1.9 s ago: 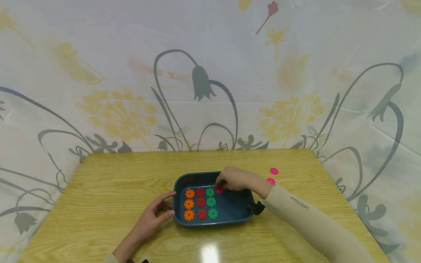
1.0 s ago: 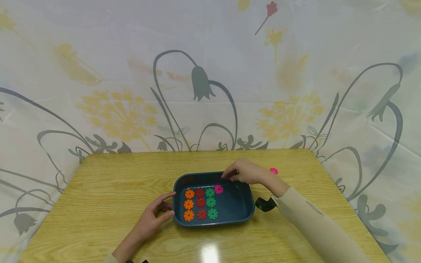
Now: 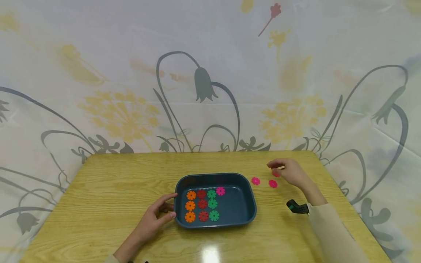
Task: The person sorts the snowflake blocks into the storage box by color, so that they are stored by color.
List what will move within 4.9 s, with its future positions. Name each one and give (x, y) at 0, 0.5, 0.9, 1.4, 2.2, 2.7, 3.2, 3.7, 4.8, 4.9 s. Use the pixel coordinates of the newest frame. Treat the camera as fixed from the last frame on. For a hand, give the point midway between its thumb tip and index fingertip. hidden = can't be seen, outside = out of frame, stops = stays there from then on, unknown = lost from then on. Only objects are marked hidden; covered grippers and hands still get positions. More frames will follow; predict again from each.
right hand: (270, 167) (279, 170) stops

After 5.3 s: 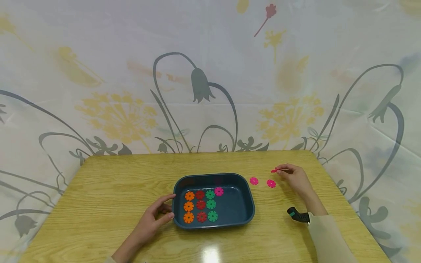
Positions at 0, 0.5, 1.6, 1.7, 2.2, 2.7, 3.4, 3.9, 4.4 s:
pink snowflake block: (274, 170) (271, 170) (250, 174) (247, 175) (236, 180) (228, 182) (220, 188) (219, 195) (220, 200)
right hand: (278, 169) (274, 168) (251, 171) (249, 172) (238, 177) (229, 178) (220, 183) (219, 190) (220, 195)

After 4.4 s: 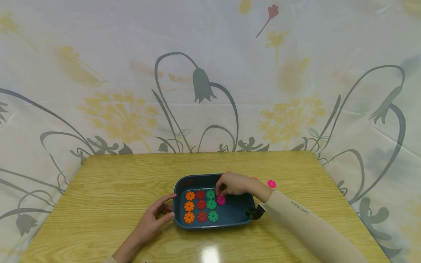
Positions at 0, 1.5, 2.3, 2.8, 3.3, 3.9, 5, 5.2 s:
right hand: (221, 196) (231, 181) (258, 171) (271, 173) (274, 177) stops

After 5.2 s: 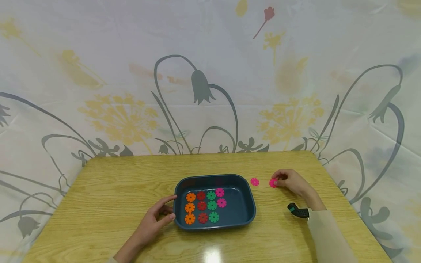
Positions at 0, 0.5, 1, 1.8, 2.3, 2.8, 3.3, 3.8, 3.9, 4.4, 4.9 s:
pink snowflake block: (274, 182) (267, 176) (251, 176) (223, 195) (223, 211) (224, 213) (224, 213) (224, 213) (224, 213) hidden hidden
pink snowflake block: (255, 182) (255, 182) (255, 182) (255, 182) (255, 182) (255, 182) (255, 180) (245, 171) (240, 174) (226, 216) hidden
right hand: (274, 180) (269, 173) (252, 172) (222, 191) (222, 205) (238, 173) (255, 180) (248, 170) (242, 172) (226, 209) unknown

